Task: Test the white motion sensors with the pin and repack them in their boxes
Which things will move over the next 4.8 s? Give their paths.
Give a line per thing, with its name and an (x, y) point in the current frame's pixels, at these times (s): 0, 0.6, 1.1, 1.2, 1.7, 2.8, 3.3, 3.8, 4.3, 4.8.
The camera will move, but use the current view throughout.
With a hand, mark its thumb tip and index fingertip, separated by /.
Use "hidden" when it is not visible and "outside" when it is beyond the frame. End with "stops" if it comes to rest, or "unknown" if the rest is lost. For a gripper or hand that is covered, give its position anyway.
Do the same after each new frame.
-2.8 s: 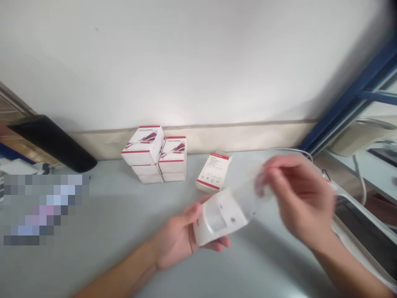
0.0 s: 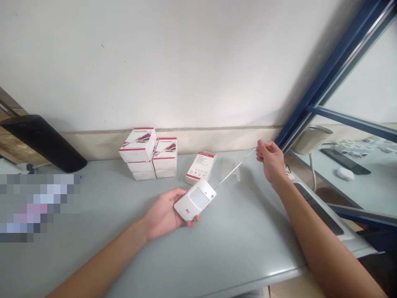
white motion sensor: (195, 199) (196, 197) (193, 196) (190, 193) (192, 193) (204, 199) (200, 201) (191, 190) (199, 183) (198, 186)
clear plastic bag: (231, 170) (231, 170) (231, 170) (231, 170) (226, 163) (219, 164) (212, 169) (195, 170) (201, 167) (199, 178)
left hand: (190, 191)/(204, 194) (189, 188)/(205, 190) (186, 187)/(201, 187) (183, 185)/(198, 184) (185, 187)/(197, 178) (199, 199)/(203, 186) (202, 198)/(203, 182) (184, 184)/(191, 183) (191, 186)/(193, 178) (195, 193)/(195, 177)
right hand: (258, 140)/(263, 149) (219, 169)/(224, 176) (214, 173)/(213, 179) (220, 166)/(217, 160) (229, 161)/(230, 163) (218, 169)/(219, 171) (212, 181)/(212, 182) (205, 196)/(201, 196) (205, 184)/(205, 183) (203, 200)/(208, 194)

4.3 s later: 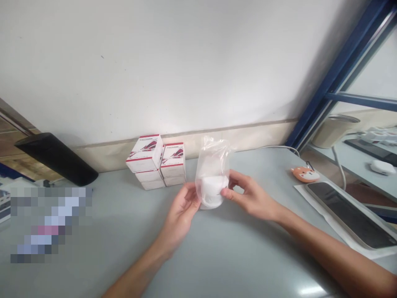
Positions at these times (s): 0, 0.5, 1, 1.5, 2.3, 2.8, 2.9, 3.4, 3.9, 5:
white motion sensor: (212, 190) (211, 192) (210, 191) (205, 190) (194, 188) (207, 191) (208, 196) (205, 205) (207, 183) (254, 141)
clear plastic bag: (213, 172) (211, 185) (210, 188) (204, 190) (194, 188) (207, 191) (208, 195) (206, 207) (209, 182) (269, 135)
left hand: (204, 194)/(205, 185) (208, 202)/(206, 183) (212, 209)/(206, 186) (209, 198)/(208, 187) (197, 190)/(203, 179) (209, 205)/(201, 186) (210, 207)/(201, 190) (197, 184)/(211, 203) (192, 187)/(195, 193) (227, 158)/(215, 151)
right hand: (219, 191)/(218, 190) (218, 208)/(222, 200) (219, 208)/(213, 199) (217, 213)/(220, 208) (220, 187)/(215, 181) (225, 181)/(233, 188) (227, 180)/(233, 188) (223, 183)/(229, 194) (230, 174)/(234, 188) (242, 159)/(258, 129)

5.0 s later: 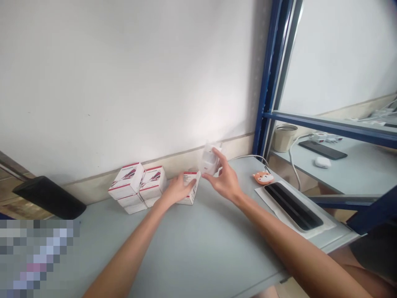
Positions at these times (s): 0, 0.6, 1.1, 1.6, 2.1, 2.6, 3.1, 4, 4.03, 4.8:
white motion sensor: (211, 161) (198, 174) (176, 187) hidden hidden hidden hidden hidden hidden hidden
clear plastic bag: (210, 158) (198, 171) (176, 184) hidden hidden hidden hidden hidden hidden hidden
white and red sensor box: (189, 188) (182, 196) (179, 208) stops
left hand: (195, 177)/(189, 172) (186, 204)/(180, 187) (189, 207)/(163, 184) (192, 214)/(177, 200) (193, 216)/(169, 192) (192, 215)/(173, 194) (191, 213)/(174, 192) (191, 213)/(175, 197) (190, 212)/(175, 197) (169, 205)/(175, 196)
right hand: (204, 176)/(212, 151) (198, 189)/(197, 164) (188, 201)/(181, 191) (187, 199)/(188, 196) (186, 201)/(185, 196) (187, 199)/(187, 197) (185, 198)/(187, 196) (186, 198)/(188, 199) (186, 197)/(188, 198) (187, 199)/(184, 195)

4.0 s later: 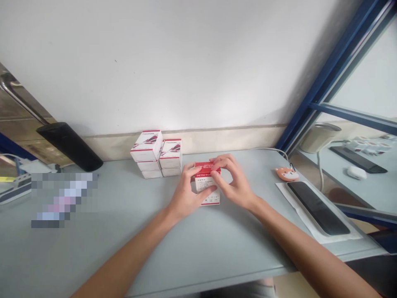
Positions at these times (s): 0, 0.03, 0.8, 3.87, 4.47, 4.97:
white and red sensor box: (207, 183) (207, 182) (206, 184) (243, 142) (249, 140) (250, 139)
white and red sensor box: (146, 145) (146, 145) (146, 145) (225, 142) (230, 140) (232, 140)
tied bundle of white and red boxes: (161, 162) (161, 162) (161, 162) (236, 160) (240, 158) (243, 159)
left hand: (212, 189)/(201, 170) (211, 188)/(201, 170) (194, 176)/(200, 169) unknown
right hand: (214, 173)/(216, 175) (214, 173)/(215, 174) (214, 175)/(211, 170) (246, 153)/(248, 140) (252, 148)/(252, 138) (256, 148)/(262, 133)

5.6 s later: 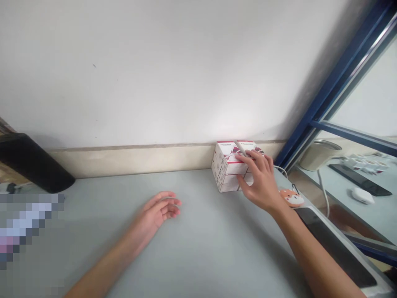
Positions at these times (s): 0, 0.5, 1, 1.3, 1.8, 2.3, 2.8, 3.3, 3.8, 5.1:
white and red sensor box: (230, 157) (230, 157) (230, 157) (230, 157) (227, 157) (170, 210) (189, 220) (181, 205) (180, 208) (184, 200)
left hand: (170, 200)/(174, 198) (179, 206)/(182, 214) (179, 207)/(182, 214) (180, 210)/(183, 216) (180, 211)/(182, 219) (164, 209)/(179, 194) (168, 229)/(188, 201) (167, 218)/(177, 193) (166, 221)/(188, 204) (168, 214)/(183, 191)
right hand: (241, 174)/(238, 157) (242, 173)/(237, 158) (256, 161)/(258, 150) (254, 162)/(253, 157) (230, 177)/(227, 161) (189, 250)/(189, 228) (189, 258)/(186, 211) (218, 214)/(204, 200) (212, 222)/(202, 232) (238, 172)/(237, 166)

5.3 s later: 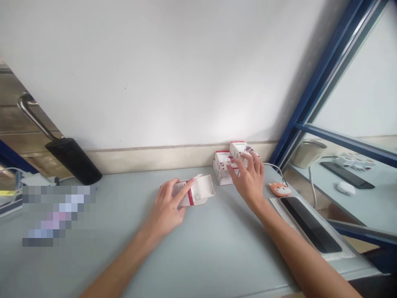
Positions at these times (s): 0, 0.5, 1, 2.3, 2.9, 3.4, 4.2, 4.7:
right hand: (232, 166)/(233, 161) (231, 167)/(229, 162) (199, 208)/(194, 202) (233, 166)/(225, 161) (231, 167)/(226, 163) (217, 184)/(208, 180) (204, 201)/(196, 201) (207, 197)/(203, 198)

